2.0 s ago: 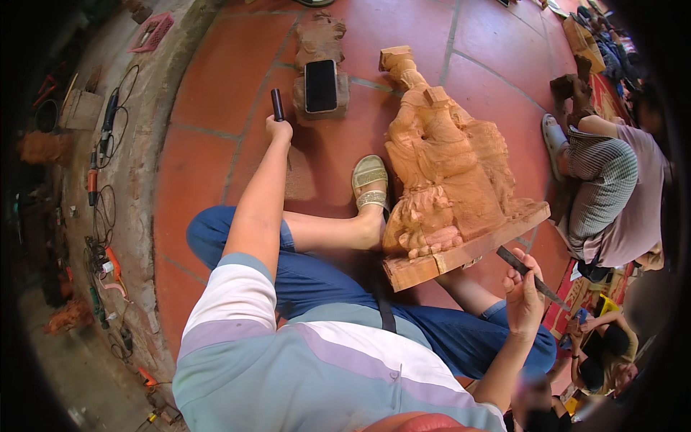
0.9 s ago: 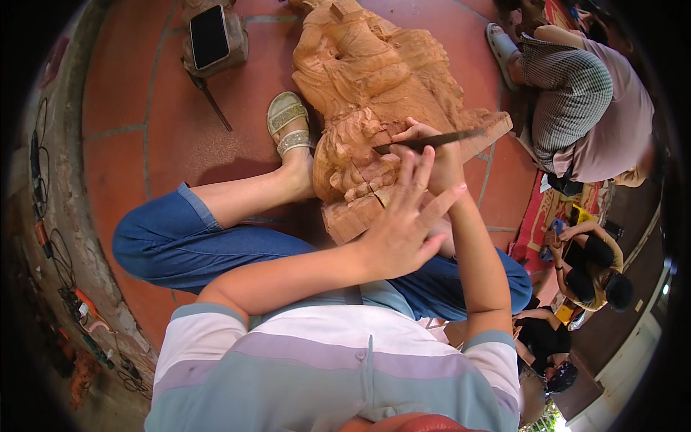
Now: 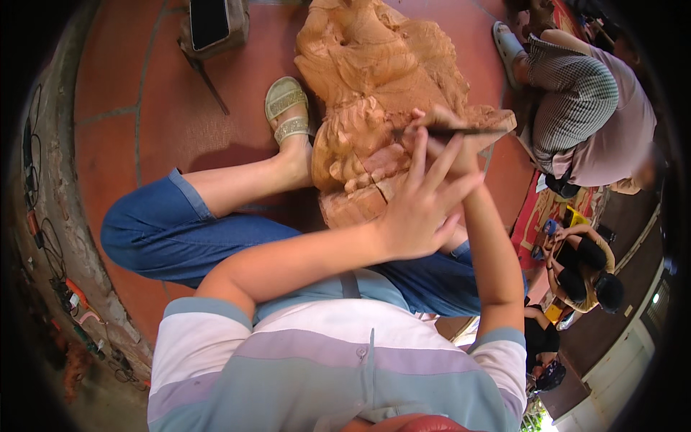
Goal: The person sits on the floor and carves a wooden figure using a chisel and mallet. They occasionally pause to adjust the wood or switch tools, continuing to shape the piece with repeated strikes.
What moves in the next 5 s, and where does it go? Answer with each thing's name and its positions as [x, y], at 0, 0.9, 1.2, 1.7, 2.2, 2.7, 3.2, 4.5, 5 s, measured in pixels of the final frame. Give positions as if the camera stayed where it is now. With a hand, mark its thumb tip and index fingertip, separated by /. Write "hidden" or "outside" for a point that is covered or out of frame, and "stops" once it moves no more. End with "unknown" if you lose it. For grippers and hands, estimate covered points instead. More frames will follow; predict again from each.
flat dark steel chisel: [448, 132] [428, 117] [423, 110] [430, 101] [433, 88] [434, 90] [438, 85] [396, 86] [390, 80]
left hand: [450, 219]/[482, 183] [457, 201]/[484, 163] [460, 194]/[485, 152] [462, 197]/[486, 152] [455, 189]/[487, 149] [390, 248]/[411, 242] [452, 196]/[453, 125] [407, 206]/[428, 152] [420, 204]/[439, 149]
right hand: [411, 134]/[419, 136] [405, 124]/[419, 125] [403, 119]/[417, 120] [403, 116]/[414, 115] [402, 107]/[414, 105] [406, 115]/[405, 111] [409, 112]/[405, 106] [376, 111]/[376, 107] [372, 109]/[373, 100]

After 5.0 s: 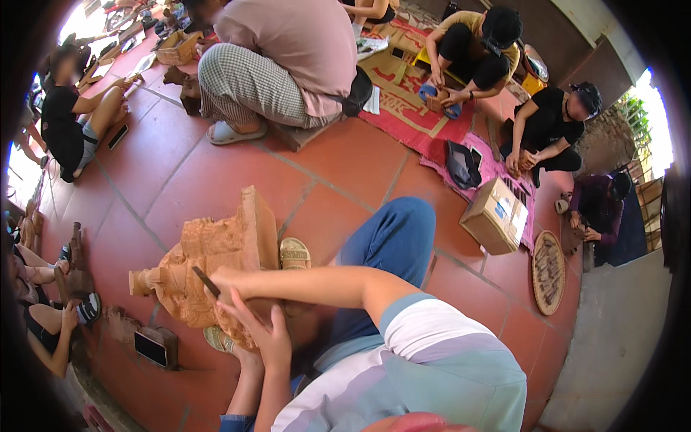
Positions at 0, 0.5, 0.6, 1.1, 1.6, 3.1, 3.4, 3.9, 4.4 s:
flat dark steel chisel: [207, 282] [201, 271] [209, 281] [207, 281] [216, 285] [223, 279] [220, 282] [212, 269] [209, 266]

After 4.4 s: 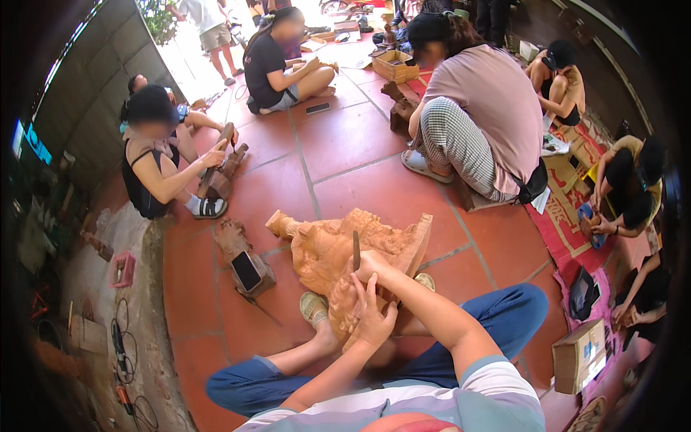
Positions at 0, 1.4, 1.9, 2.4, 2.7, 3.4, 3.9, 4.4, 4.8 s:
flat dark steel chisel: [356, 253] [417, 252] [394, 269] [392, 269] [390, 259] [385, 275] [381, 277] [397, 242] [381, 266]
left hand: [392, 304]/[375, 274] [364, 283]/[358, 268] [407, 361]/[412, 352] [412, 361]/[420, 350] [414, 351]/[418, 347] [412, 346]/[423, 322] [392, 316]/[371, 287] [416, 310]/[390, 275] [406, 301]/[370, 273]
right hand: [353, 276]/[352, 273] [402, 245]/[406, 247] [369, 261]/[377, 263] [372, 265]/[378, 264] [374, 263]/[370, 258] [364, 275]/[366, 268] [362, 285]/[363, 281] [374, 255]/[376, 251] [368, 280]/[368, 278]

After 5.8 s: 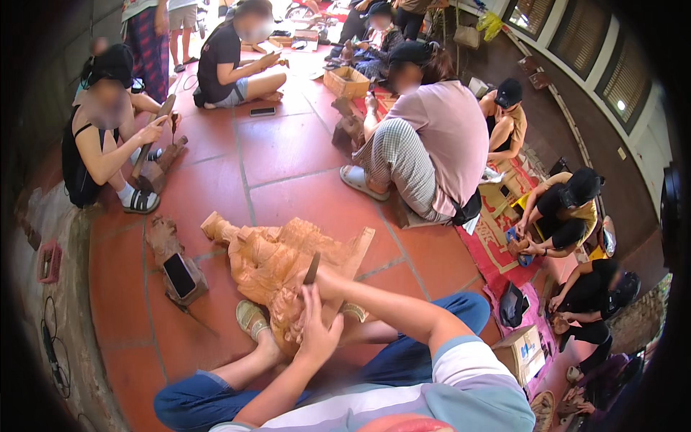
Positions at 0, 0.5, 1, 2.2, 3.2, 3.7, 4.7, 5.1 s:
flat dark steel chisel: [312, 270] [302, 274] [302, 266] [301, 274] [295, 278] [310, 257] [303, 267] [305, 266]
right hand: [304, 293]/[303, 292] [297, 292]/[295, 289] [293, 293]/[292, 290] [297, 298]/[294, 295] [294, 294]/[293, 291] [298, 280]/[301, 284] [301, 287]/[298, 287] [295, 288]/[300, 279]

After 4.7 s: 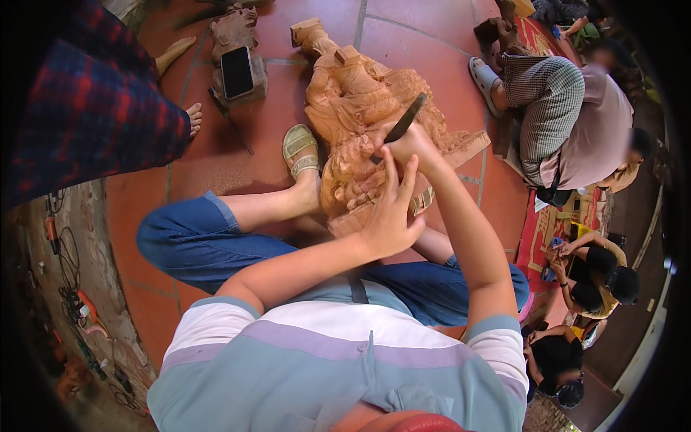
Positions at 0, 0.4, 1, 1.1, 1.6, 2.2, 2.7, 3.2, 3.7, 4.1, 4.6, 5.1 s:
flat dark steel chisel: [401, 126] [397, 125] [375, 102] [371, 109] [377, 96] [402, 116] [394, 123] [399, 111] [391, 114] [396, 129] [419, 136] [419, 127]
left hand: [423, 210]/[411, 149] [400, 213]/[406, 162] [332, 77]/[352, 24] [368, 95]/[386, 48] [412, 174]/[394, 124] [105, 129]/[100, 116] [356, 173]/[358, 125] [418, 188]/[409, 133] [411, 188]/[406, 141] [419, 203]/[409, 149] [429, 211]/[424, 154] [432, 207]/[425, 145]
right hand: [384, 147]/[381, 145] [373, 142]/[382, 135] [363, 136]/[361, 134] [364, 137]/[362, 134] [366, 120]/[363, 117] [383, 138]/[383, 136] [381, 144]/[380, 140] [382, 130]/[384, 130] [376, 130]/[376, 131] [380, 138]/[382, 138] [394, 150]/[394, 148] [396, 147]/[395, 144]

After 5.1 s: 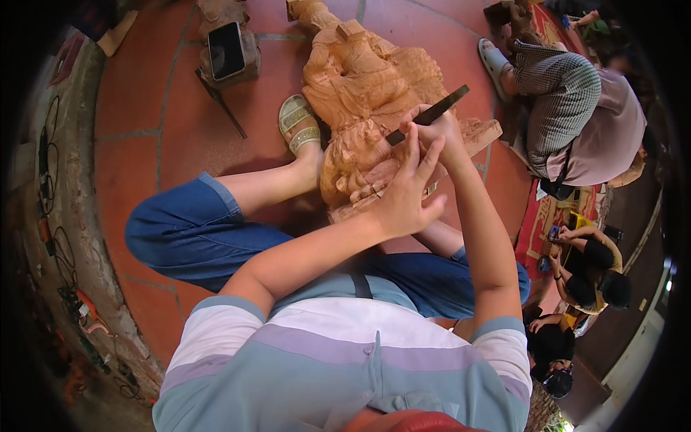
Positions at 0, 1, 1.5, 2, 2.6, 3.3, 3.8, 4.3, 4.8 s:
flat dark steel chisel: [429, 114] [430, 121] [412, 125] [413, 145] [409, 144] [417, 140] [423, 148] stops
left hand: [441, 202]/[438, 137] [434, 212]/[440, 151] [422, 211]/[434, 153] [416, 227]/[431, 178] [422, 228]/[434, 181] [422, 222]/[438, 176] [418, 223]/[438, 181] [415, 221]/[436, 182] [417, 227]/[419, 178]
right hand: [403, 134]/[402, 131] [402, 138]/[401, 136] [394, 139]/[394, 134] [386, 140]/[389, 144] [391, 147]/[388, 142] [395, 147]/[391, 145] [402, 148]/[396, 150] stops

